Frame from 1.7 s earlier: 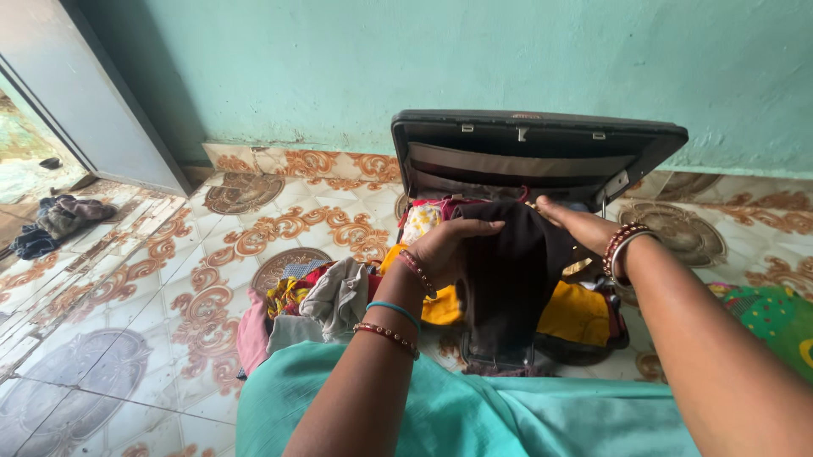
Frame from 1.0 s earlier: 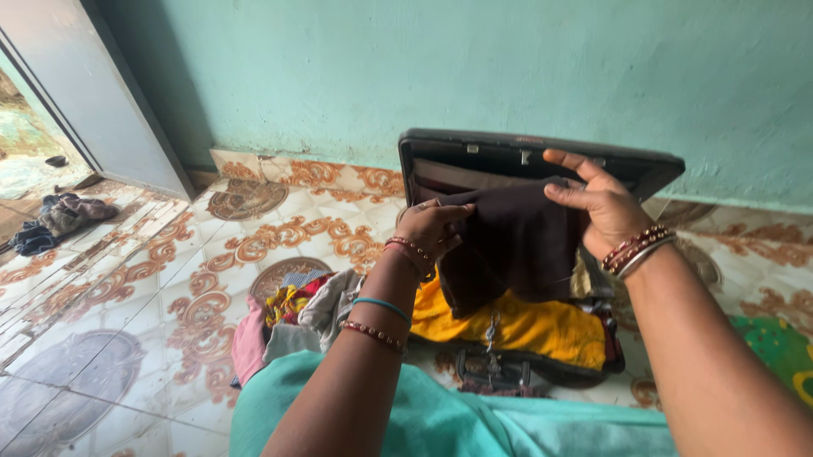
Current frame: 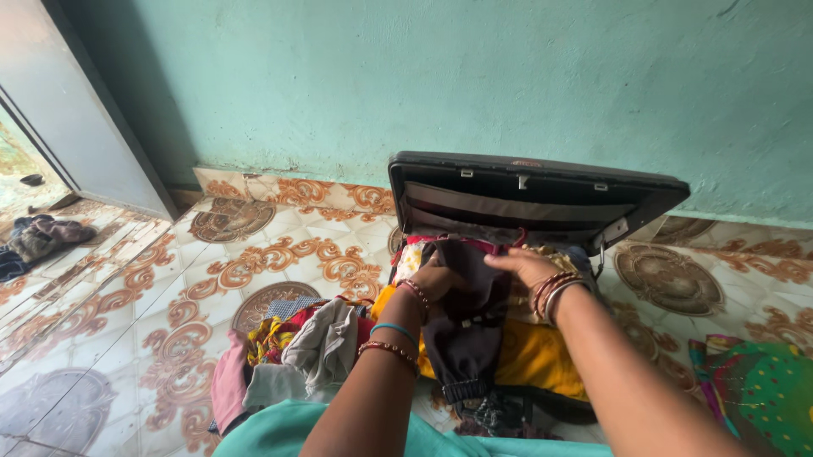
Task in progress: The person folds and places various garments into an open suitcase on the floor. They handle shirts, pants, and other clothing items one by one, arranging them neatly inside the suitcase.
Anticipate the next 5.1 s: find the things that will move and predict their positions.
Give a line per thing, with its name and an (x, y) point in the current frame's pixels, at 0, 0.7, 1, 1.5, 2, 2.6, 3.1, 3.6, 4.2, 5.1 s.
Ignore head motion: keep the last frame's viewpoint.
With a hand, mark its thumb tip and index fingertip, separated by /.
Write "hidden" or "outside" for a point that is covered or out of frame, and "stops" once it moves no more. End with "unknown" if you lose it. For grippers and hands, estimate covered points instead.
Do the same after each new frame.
black pants: (466, 311) (458, 316) (462, 321) (457, 319) (456, 312) (443, 297) (442, 302) (444, 291) (443, 269) (449, 270)
left hand: (468, 280)/(465, 248) (446, 320)/(416, 277) (446, 330)/(447, 309) (436, 368)/(449, 344) (432, 390)/(449, 342) (443, 313)/(427, 324) (421, 312)/(410, 299) (430, 281)/(442, 310) (437, 257)/(444, 263) (421, 310)/(422, 293)
right hand: (488, 256)/(503, 245) (477, 314)/(490, 278) (465, 362)/(462, 336) (482, 420)/(449, 379) (479, 371)/(463, 354) (457, 290)/(469, 275) (450, 299)/(481, 258) (453, 290)/(468, 273) (479, 248)/(496, 240) (476, 271)/(490, 254)

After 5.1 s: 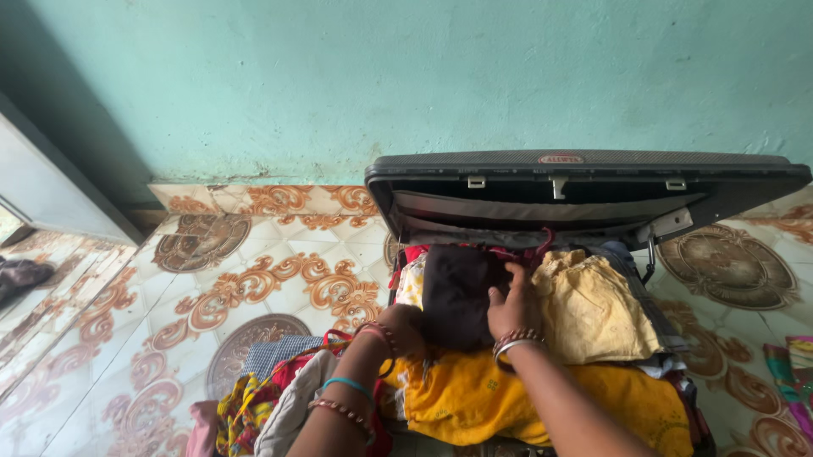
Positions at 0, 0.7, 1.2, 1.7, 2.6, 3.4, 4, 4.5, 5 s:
black pants: (460, 297) (452, 292) (446, 276) (438, 271) (465, 295) stops
left hand: (428, 346)/(427, 321) (424, 299)/(394, 278) (454, 305)/(445, 272) (449, 302)/(437, 269) (558, 318)/(551, 279) (439, 427)/(447, 327) (424, 376)/(409, 327) (442, 365)/(390, 357) (443, 393)/(414, 375)
right hand: (493, 289)/(510, 265) (486, 286)/(500, 263) (452, 297)/(457, 261) (443, 293)/(454, 258) (560, 308)/(567, 272) (465, 427)/(460, 339) (474, 386)/(448, 338) (449, 390)/(446, 336) (473, 391)/(441, 340)

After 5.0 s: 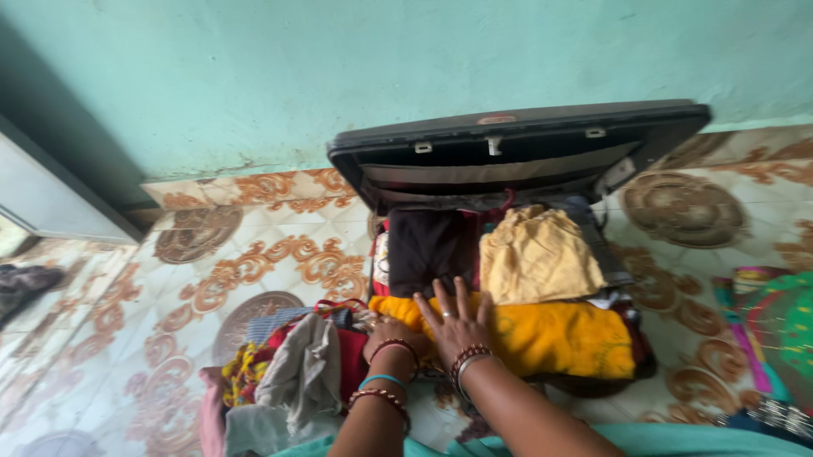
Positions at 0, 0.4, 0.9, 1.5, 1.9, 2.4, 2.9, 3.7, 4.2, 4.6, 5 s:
bright yellow garment: (514, 335) (498, 334) (499, 324) (494, 332) (493, 329) (492, 327) (486, 328) (477, 328) (463, 309) stops
left hand: (422, 335)/(397, 324) (486, 368)/(480, 348) (497, 385)/(485, 365) (505, 399)/(486, 387) (504, 407)/(505, 389) (502, 399)/(513, 377) (413, 303)/(378, 288) (431, 305)/(386, 303) (610, 336)/(617, 306) outside outside
right hand: (446, 329)/(415, 287) (569, 376)/(565, 362) (616, 403)/(583, 356) (609, 420)/(591, 386) (558, 383)/(531, 363) (551, 389)/(536, 371) (557, 325)/(556, 323) (531, 348)/(535, 299) (668, 331)/(670, 329) outside outside

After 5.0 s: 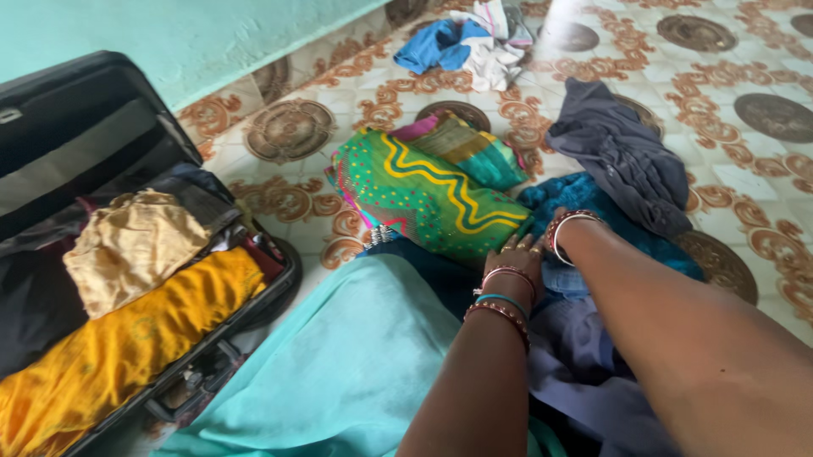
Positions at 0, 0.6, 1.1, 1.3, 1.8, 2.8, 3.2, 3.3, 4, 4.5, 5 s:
blue denim shorts: (565, 273) (545, 249) (336, 221) (190, 292) outside (27, 353) outside outside (22, 291) (10, 300) outside
left hand: (530, 273)/(542, 237) (513, 234)/(500, 188) (306, 181)/(297, 184) (136, 232)/(164, 228) outside (3, 368)/(6, 354) outside (8, 347)/outside (33, 309)/outside outside outside
right hand: (561, 250)/(564, 241) (529, 215)/(531, 203) (299, 175)/(292, 161) (161, 208)/(155, 195) outside/(10, 322) (41, 313)/(67, 267) (19, 275)/(9, 248) (29, 285)/outside (65, 258)/(45, 241) (69, 287)/(44, 248) outside

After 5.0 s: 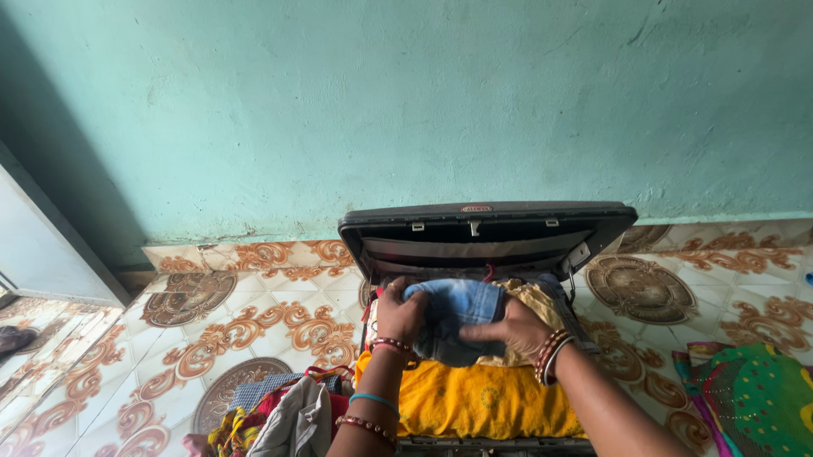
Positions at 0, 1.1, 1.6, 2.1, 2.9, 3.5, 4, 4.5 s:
blue denim shorts: (457, 317) (476, 302) (464, 302) (471, 292) (466, 309) (464, 318) stops
left hand: (421, 296)/(422, 291) (455, 290)/(420, 275) (453, 315)/(448, 290) (471, 312)/(468, 299) (495, 323)/(473, 290) (450, 337)/(423, 307) (439, 329)/(408, 301) (412, 383)/(395, 340)
right hand: (471, 325)/(467, 296) (481, 292)/(513, 272) (469, 310)/(494, 297) (494, 302)/(498, 293) (501, 323)/(511, 302) (466, 338)/(471, 310) (450, 333)/(456, 303) (424, 337)/(423, 301)

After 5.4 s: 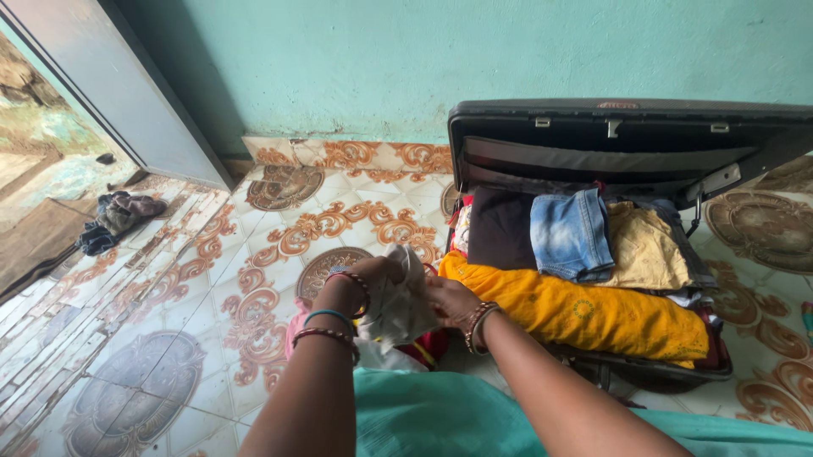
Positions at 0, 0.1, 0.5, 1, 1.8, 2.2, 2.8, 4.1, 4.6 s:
light grey shorts: (396, 302) (410, 288) (467, 270) (518, 273) (562, 279) (575, 301) (562, 281) (657, 230) (629, 238)
left hand: (401, 273)/(403, 278) (407, 270)/(416, 268) (467, 261)/(472, 266) (508, 264)/(503, 236) (518, 253)/(556, 287) (554, 287)/(554, 298) (511, 255)/(518, 255) (636, 230)/(642, 198) (620, 241)/(606, 201)
right hand: (414, 287)/(413, 292) (435, 266)/(425, 277) (491, 256)/(492, 250) (520, 272)/(558, 213) (583, 267)/(565, 273) (601, 285)/(586, 278) (617, 273)/(599, 273) (676, 247)/(662, 225) (619, 247)/(625, 229)

